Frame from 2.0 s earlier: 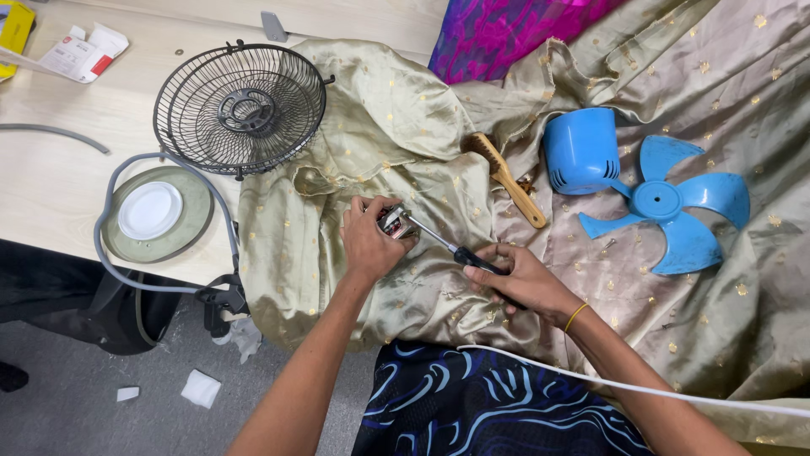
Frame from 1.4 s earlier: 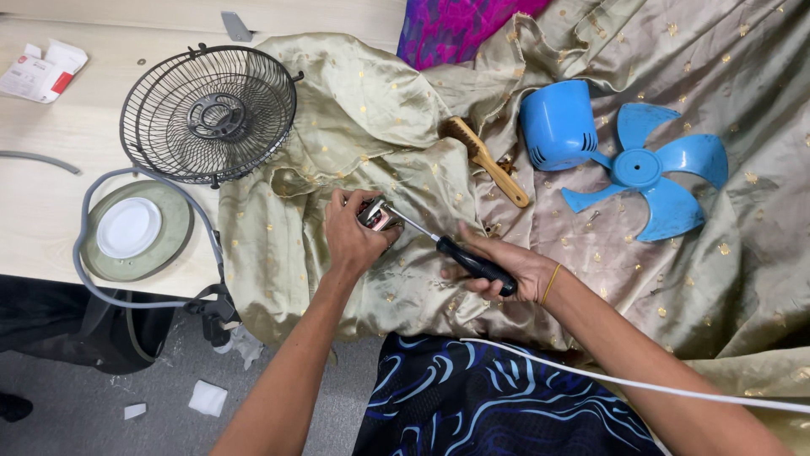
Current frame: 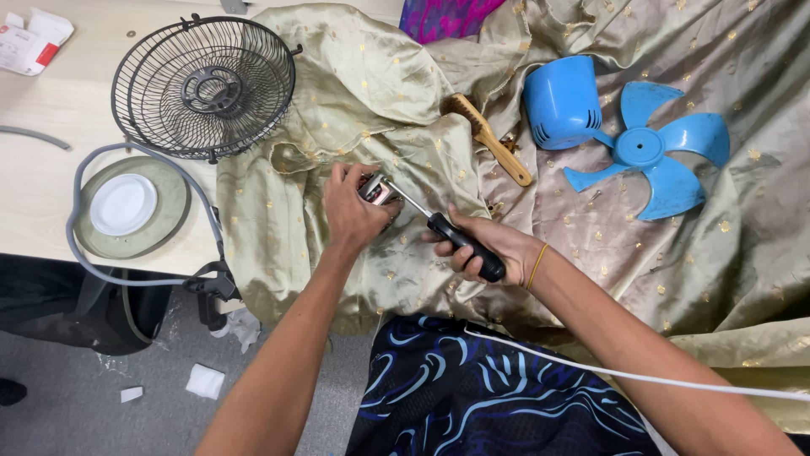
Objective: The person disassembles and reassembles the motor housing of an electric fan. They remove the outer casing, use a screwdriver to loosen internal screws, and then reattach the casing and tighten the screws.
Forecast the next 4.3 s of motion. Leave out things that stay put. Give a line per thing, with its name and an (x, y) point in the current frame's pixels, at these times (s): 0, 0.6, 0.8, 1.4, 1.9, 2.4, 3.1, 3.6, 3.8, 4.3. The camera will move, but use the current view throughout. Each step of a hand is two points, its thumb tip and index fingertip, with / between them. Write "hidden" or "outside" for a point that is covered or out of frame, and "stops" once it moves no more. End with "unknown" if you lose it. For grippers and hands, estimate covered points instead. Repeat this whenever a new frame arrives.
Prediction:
black-handled screwdriver: (443, 228) (440, 228) (442, 232) (435, 221) (435, 238) (545, 213) (590, 206) stops
metal fan motor: (377, 191) (379, 191) (380, 192) (380, 193) (379, 194) (378, 197) (372, 207) stops
left hand: (400, 210)/(377, 173) (397, 209)/(378, 172) (395, 210)/(379, 172) (394, 214)/(381, 176) (393, 216)/(380, 176) (394, 214)/(377, 173) (507, 225)/(506, 191) (528, 222)/(532, 203) (529, 221)/(533, 203) (531, 226)/(538, 212)
right hand: (448, 204)/(428, 241) (432, 224)/(431, 243) (438, 217)/(430, 240) (436, 230)/(447, 229) (439, 227)/(436, 252) (541, 220)/(543, 214) (536, 238)/(541, 216) (533, 228)/(535, 220) (531, 241)/(536, 223) (532, 246)/(537, 227)

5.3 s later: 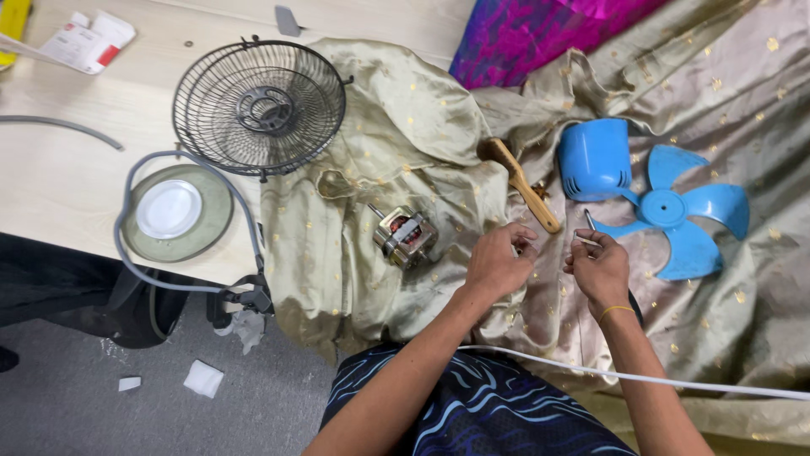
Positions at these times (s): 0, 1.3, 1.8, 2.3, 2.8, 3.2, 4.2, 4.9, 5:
metal fan motor: (405, 237) (405, 237) (405, 237) (405, 237) (405, 237) (405, 237) (424, 230) (435, 227) (432, 226)
long metal screw: (587, 241) (533, 205) (523, 218) (514, 231) (504, 244) (447, 262) (445, 218) (462, 207) hidden
left hand: (530, 252)/(532, 239) (531, 191)/(527, 208) (533, 208)/(524, 200) (525, 225)/(521, 225) (419, 233)/(420, 229) (321, 262)/(331, 260) (389, 187)/(384, 187) (432, 186)/(425, 187) (425, 185)/(420, 185)
right hand: (573, 244)/(574, 235) (543, 190)/(541, 193) (539, 193)/(533, 201) (533, 215)/(520, 217) (507, 226)/(504, 230) (449, 254)/(442, 258) (441, 226)/(445, 217) (467, 199)/(464, 200) (460, 196)/(466, 198)

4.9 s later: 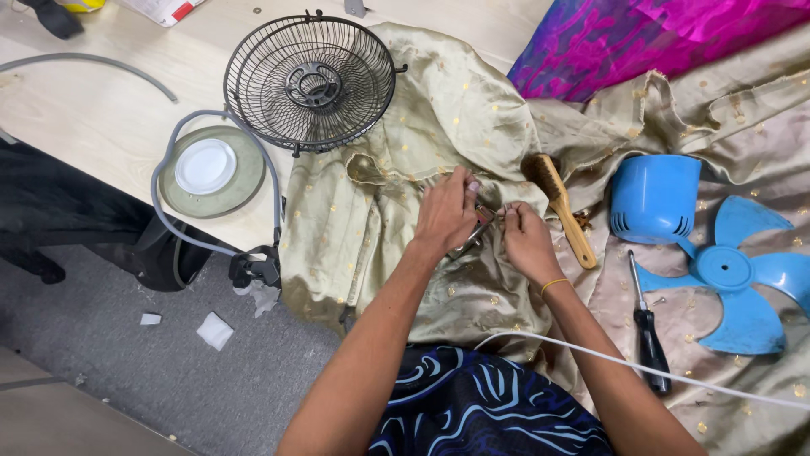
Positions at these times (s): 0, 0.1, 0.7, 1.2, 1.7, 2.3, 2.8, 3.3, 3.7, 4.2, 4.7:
metal fan motor: (466, 227) (463, 226) (449, 224) (439, 217) (431, 210) (448, 217) (448, 214) (459, 227) (460, 237) (452, 246) (452, 249)
long metal screw: (499, 213) hidden hidden hidden hidden (477, 203) (449, 193) (465, 212) (473, 212) (471, 211) (465, 209)
left hand: (471, 184)/(464, 183) (464, 181)/(459, 180) (428, 183)/(431, 186) (421, 184)/(423, 186) (425, 184)/(426, 187) (422, 188)/(426, 191) (432, 188)/(430, 188) (448, 191)/(445, 188) (454, 209)/(451, 202) stops
right hand: (505, 205)/(501, 206) (499, 201)/(505, 204) (447, 196)/(449, 187) (450, 188)/(451, 179) (449, 188)/(448, 179) (488, 197)/(476, 187) (453, 192)/(458, 183) (470, 218)/(478, 207) (484, 217)/(484, 209) (478, 215)/(481, 205) (474, 214)/(475, 206)

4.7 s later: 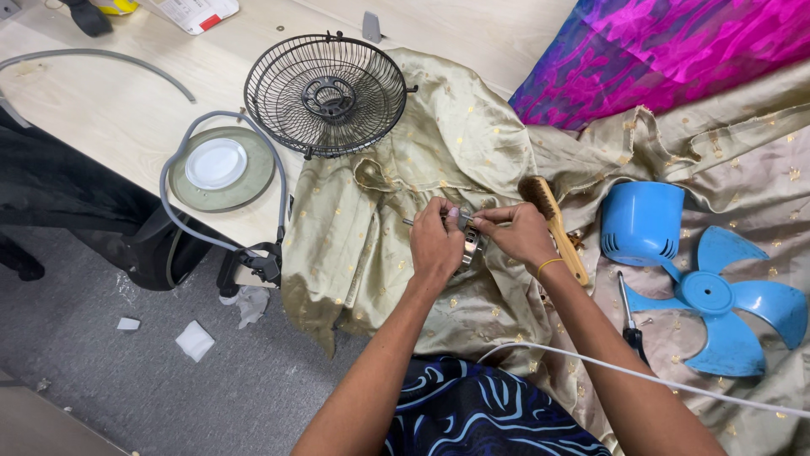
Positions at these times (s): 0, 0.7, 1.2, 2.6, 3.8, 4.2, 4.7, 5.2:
right hand: (477, 223)/(478, 215) (478, 227)/(480, 220) (486, 238)/(487, 231) (479, 231)/(485, 225) (474, 241)/(476, 220) (482, 235)/(489, 226) (484, 233)/(487, 227) (486, 241)/(489, 235)

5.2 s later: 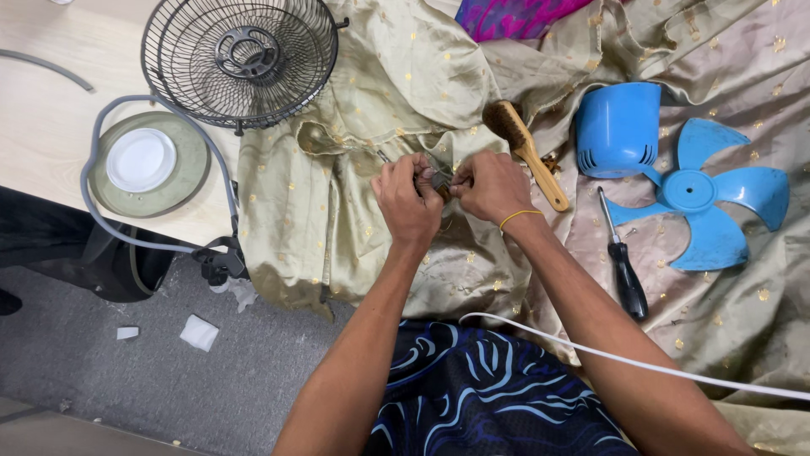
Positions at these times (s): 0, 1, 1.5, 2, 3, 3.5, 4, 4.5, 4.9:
metal fan motor: (432, 184) (429, 203) (428, 204) (429, 211) (436, 223) (430, 221) (412, 219) stops
left hand: (421, 175)/(423, 163) (409, 149)/(410, 153) (413, 149)/(417, 154) (408, 177)/(413, 176) (483, 228)/(481, 218) (426, 200)/(426, 194) (412, 199)/(408, 193) (384, 190)/(381, 182) (406, 199)/(410, 190)
right hand: (453, 191)/(455, 184) (448, 194)/(454, 191) (450, 195)/(454, 191) (452, 203)/(454, 198) (487, 224)/(478, 230) (440, 219)/(442, 213) (429, 217)/(431, 192) (420, 230)/(417, 206) (417, 231)/(421, 204)

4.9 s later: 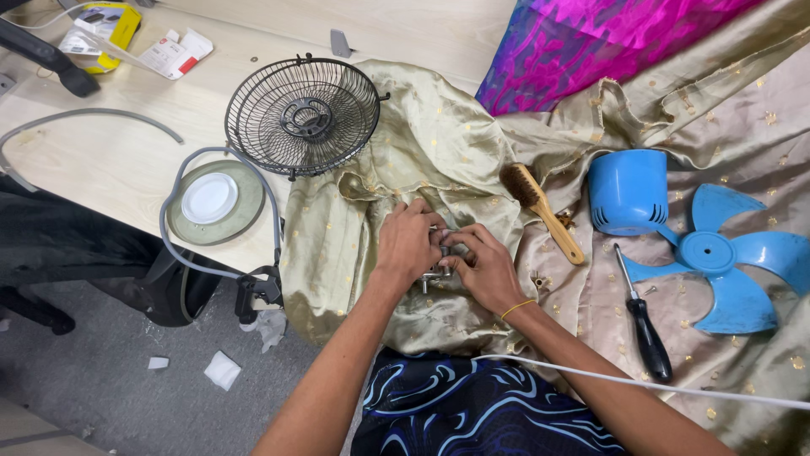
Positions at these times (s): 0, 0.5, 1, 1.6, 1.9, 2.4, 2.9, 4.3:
left hand: (437, 236)/(441, 228) (437, 232)/(439, 227) (444, 238)/(439, 230) (443, 257)/(442, 237) (445, 255)/(443, 239) (446, 257)/(436, 229) (447, 259)/(426, 242) (441, 269)/(429, 246)
right hand: (444, 265)/(449, 241) (443, 256)/(455, 225) (441, 253)/(446, 231) (449, 247)/(449, 237) (452, 245)/(448, 241) (455, 242)/(454, 239) (448, 235)/(451, 227) (458, 243)/(458, 243)

